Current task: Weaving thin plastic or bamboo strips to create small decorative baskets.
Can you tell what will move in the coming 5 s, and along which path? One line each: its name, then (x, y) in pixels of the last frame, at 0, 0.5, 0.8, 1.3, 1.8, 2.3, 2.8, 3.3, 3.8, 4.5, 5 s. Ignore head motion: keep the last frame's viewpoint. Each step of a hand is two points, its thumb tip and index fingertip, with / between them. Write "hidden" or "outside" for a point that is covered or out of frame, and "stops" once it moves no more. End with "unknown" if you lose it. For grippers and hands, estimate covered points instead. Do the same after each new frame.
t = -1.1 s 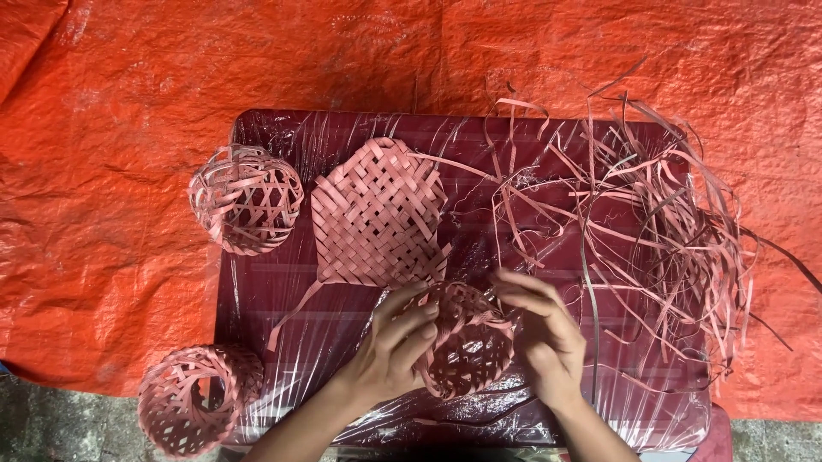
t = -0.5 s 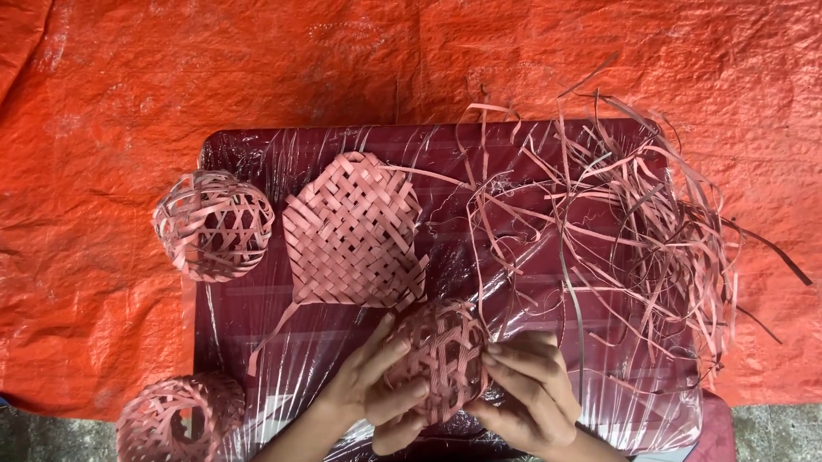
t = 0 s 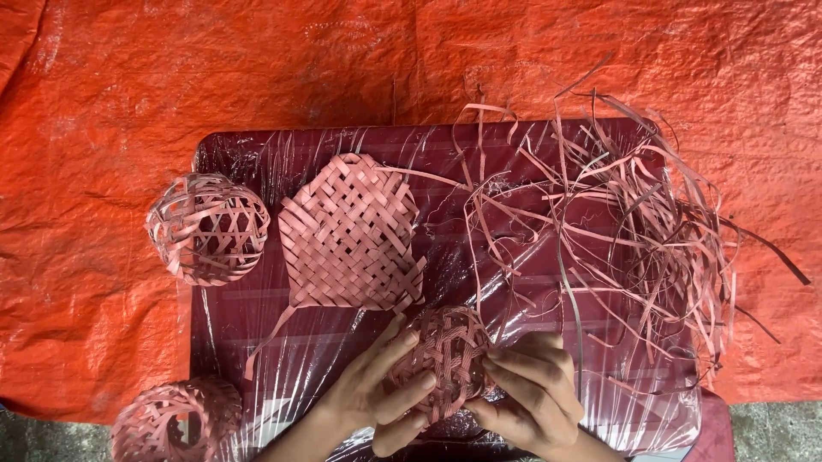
small pink woven basket: (441, 361) (448, 381) (446, 381) (445, 362) (443, 354) (445, 344) (444, 337) (440, 336) (433, 339) (440, 339) (436, 345)
left hand: (443, 387)/(426, 410) (441, 431)/(427, 434) (441, 407)/(426, 433) (452, 378)/(417, 406) (455, 381)/(427, 382) (441, 367)/(409, 367) (439, 349)/(438, 338) (423, 352)/(431, 331) (410, 353)/(422, 316) (418, 354)/(426, 316) (398, 362)/(411, 320)
right hand: (466, 404)/(488, 370) (476, 436)/(536, 398) (481, 446)/(498, 410) (476, 402)/(488, 369) (473, 373)/(482, 347) (474, 342)/(473, 299) (470, 330)/(466, 302) (470, 330)/(462, 306) (453, 327)/(447, 306) (460, 324)/(453, 300) (456, 331)/(449, 308)

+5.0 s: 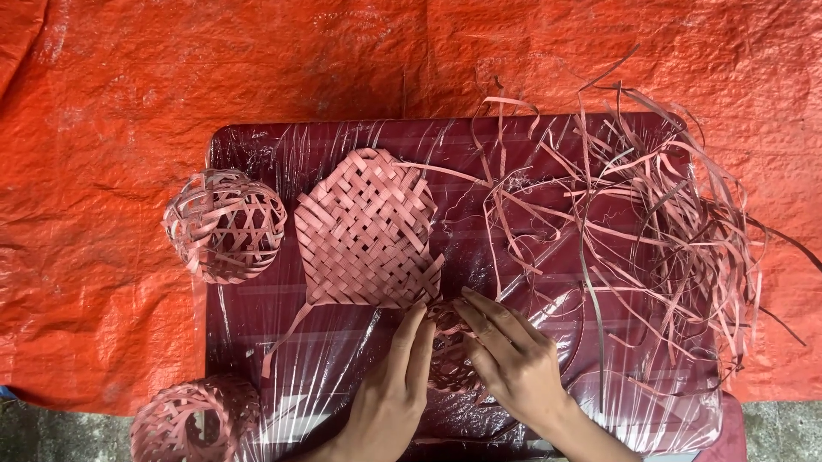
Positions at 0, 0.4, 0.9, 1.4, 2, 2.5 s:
small pink woven basket: (450, 348) (446, 351) (436, 342) (448, 352) (434, 355) (430, 377)
left hand: (410, 364)/(424, 323) (411, 367)/(427, 330) (435, 365)/(417, 289) (439, 403)/(422, 298) (434, 424)/(417, 295) (434, 458)/(399, 302)
right hand: (471, 335)/(463, 311) (465, 340)/(457, 315) (466, 344)/(471, 292) (475, 343)/(466, 310) (500, 347)/(477, 307) (469, 434)/(452, 315)

